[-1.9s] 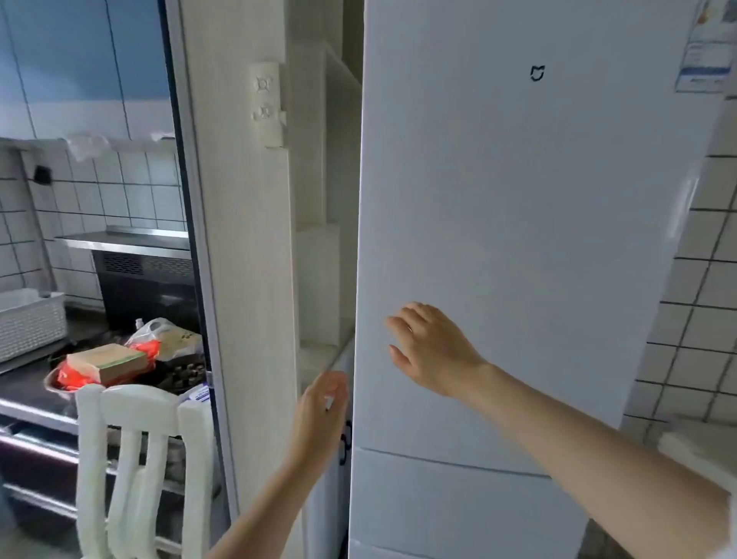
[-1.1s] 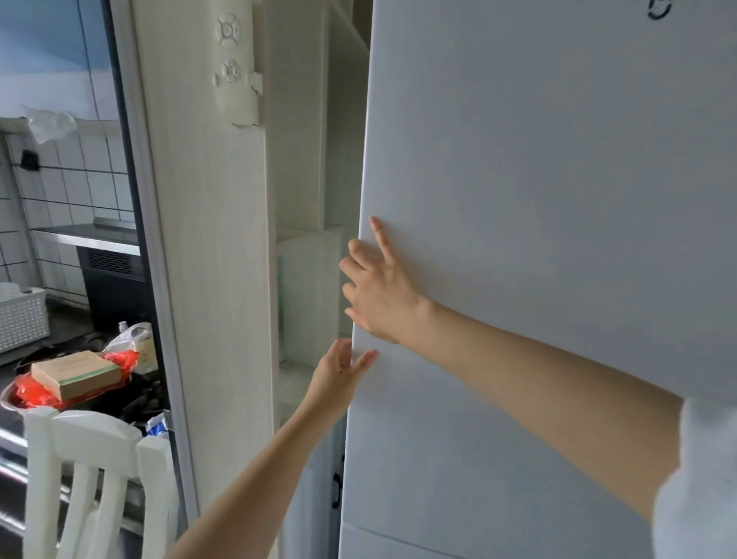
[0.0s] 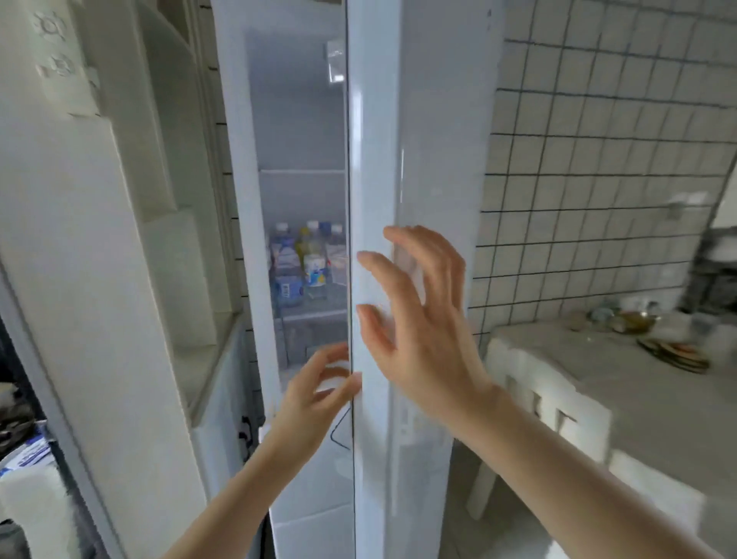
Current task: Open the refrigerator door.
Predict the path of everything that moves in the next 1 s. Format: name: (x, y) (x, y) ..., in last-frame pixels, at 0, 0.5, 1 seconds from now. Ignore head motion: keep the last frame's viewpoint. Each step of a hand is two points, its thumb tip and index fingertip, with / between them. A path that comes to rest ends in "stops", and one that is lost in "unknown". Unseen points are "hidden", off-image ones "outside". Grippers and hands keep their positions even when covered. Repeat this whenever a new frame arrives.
white refrigerator door: (415, 254) (579, 269) (639, 263)
left hand: (366, 377)/(360, 351) (638, 425)/(624, 352) outside
right hand: (374, 293)/(366, 249) (697, 318)/outside outside

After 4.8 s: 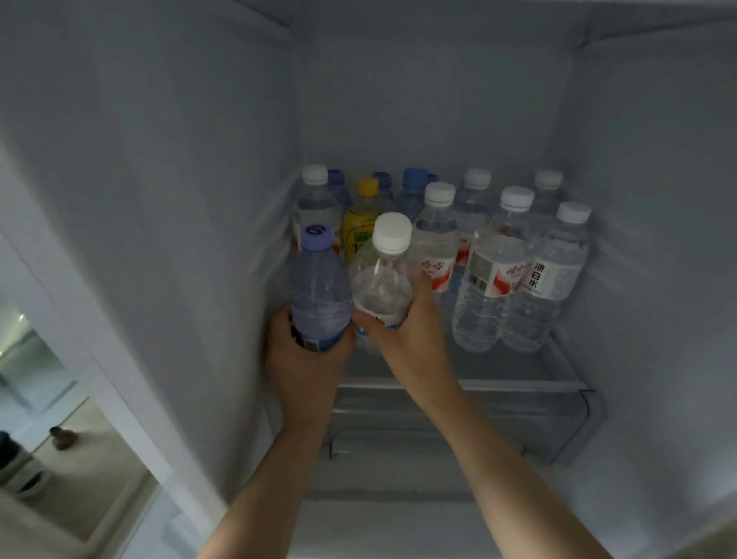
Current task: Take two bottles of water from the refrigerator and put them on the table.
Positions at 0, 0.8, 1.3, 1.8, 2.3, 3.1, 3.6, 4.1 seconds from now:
blue-tinted bottle with blue cap: (320, 294) outside hidden hidden hidden hidden hidden outside
clear bottle with blue and yellow label: (383, 288) outside hidden hidden hidden hidden hidden outside
left hand: (357, 326)/(320, 317) outside unknown
right hand: (354, 309)/(388, 261) outside unknown

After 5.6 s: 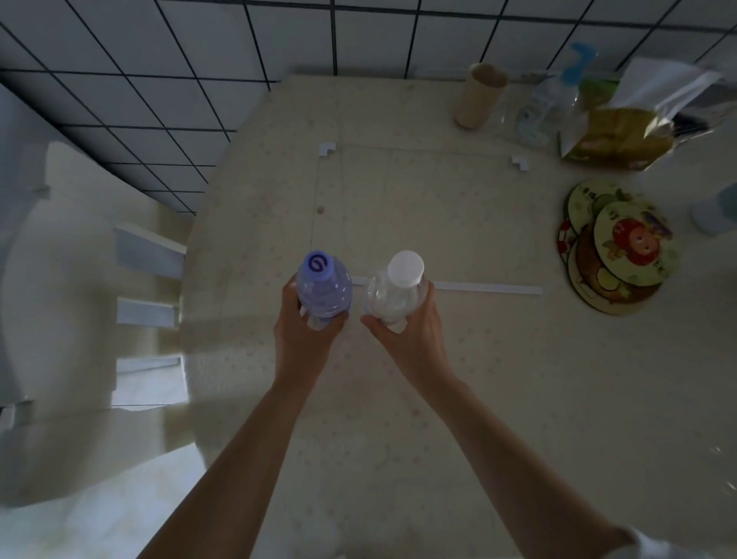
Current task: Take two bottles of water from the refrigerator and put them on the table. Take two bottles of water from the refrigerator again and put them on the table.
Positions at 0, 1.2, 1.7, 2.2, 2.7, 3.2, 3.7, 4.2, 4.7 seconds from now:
blue-tinted bottle with blue cap: (324, 290) (326, 313) (326, 313) hidden hidden hidden hidden hidden hidden
clear bottle with blue and yellow label: (396, 294) (399, 328) (399, 328) hidden hidden hidden hidden hidden hidden
left hand: (352, 313)/(312, 281) outside outside outside outside outside outside unknown
right hand: (364, 322)/(405, 273) outside outside outside outside outside unknown

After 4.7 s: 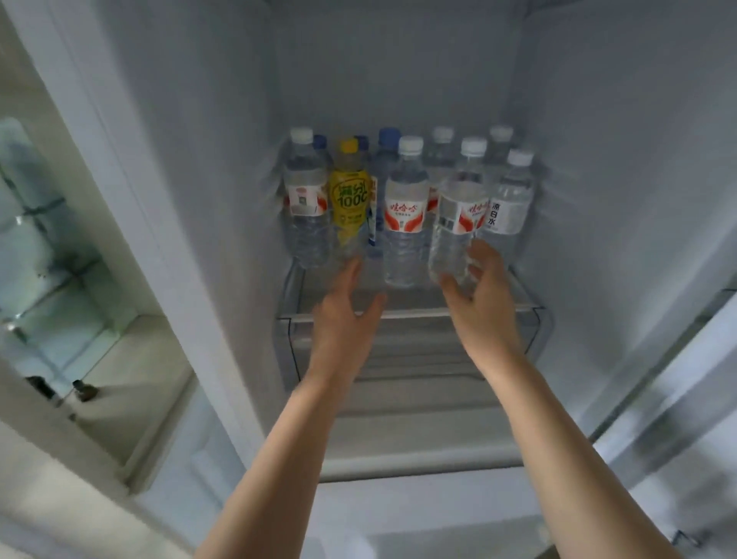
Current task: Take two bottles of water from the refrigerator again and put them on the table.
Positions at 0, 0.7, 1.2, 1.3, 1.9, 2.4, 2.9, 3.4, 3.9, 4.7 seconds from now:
water bottle with red and white label: (405, 214) (406, 208) (396, 217) (389, 220) (373, 306) outside outside hidden hidden hidden
water bottle with red and white label: (459, 213) (459, 215) (458, 216) (461, 220) (463, 302) outside outside hidden hidden hidden
left hand: (383, 296)/(358, 252) (431, 243)/(386, 199) (417, 248)/(378, 212) (411, 248)/(373, 215) (400, 334)/(357, 294) outside outside unknown
right hand: (442, 269)/(468, 238) (432, 239)/(476, 217) (431, 241)/(477, 214) (435, 243)/(479, 218) (453, 320)/(460, 300) outside outside unknown

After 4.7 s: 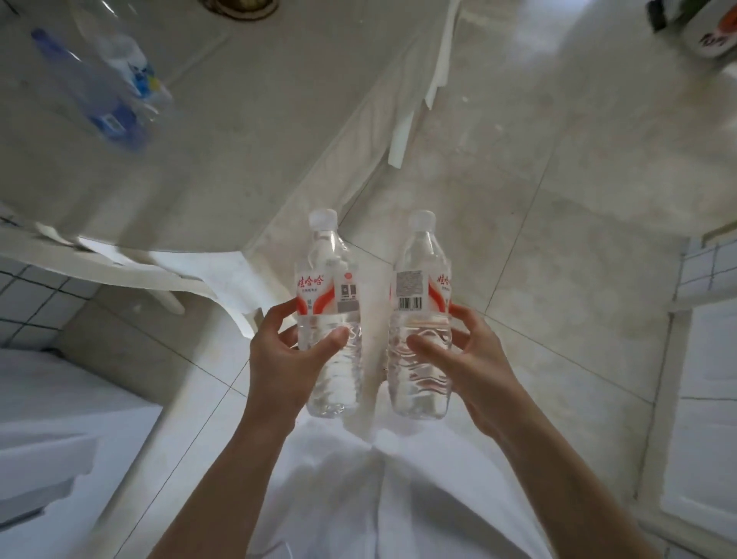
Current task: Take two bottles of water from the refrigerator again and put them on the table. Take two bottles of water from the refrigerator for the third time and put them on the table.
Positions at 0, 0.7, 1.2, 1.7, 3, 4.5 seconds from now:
water bottle with red and white label: (329, 315) (260, 32) outside outside outside outside
water bottle with red and white label: (420, 315) (311, 12) outside outside outside outside
left hand: (348, 332)/(310, 301) (285, 140)/(258, 148) (185, 34)/(214, 70) (206, 21)/(199, 46) (194, 25)/(143, 4) (372, 225)/(358, 217)
right hand: (407, 345)/(430, 305) (327, 113)/(338, 96) (246, 6)/(248, 28) outside (217, 31)/(196, 1) (335, 172)/(320, 173)

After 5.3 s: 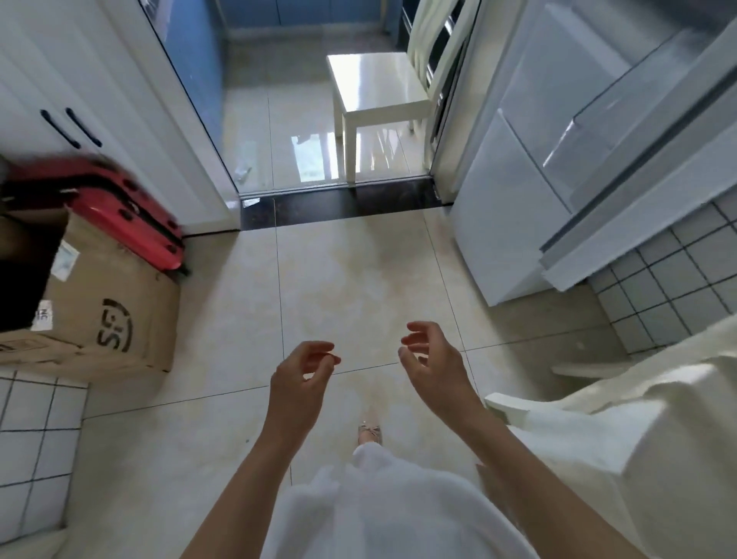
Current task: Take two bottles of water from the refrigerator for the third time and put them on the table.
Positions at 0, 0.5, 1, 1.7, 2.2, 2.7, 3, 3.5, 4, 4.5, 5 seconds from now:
left hand: (327, 361)/(335, 350) (279, 200)/(286, 190) (341, 106)/(347, 107) (514, 15)/(526, 9) outside outside outside outside outside outside outside
right hand: (401, 347)/(407, 326) (341, 201)/(350, 191) (376, 129)/(388, 124) (567, 10)/(580, 12) outside outside outside outside outside outside outside

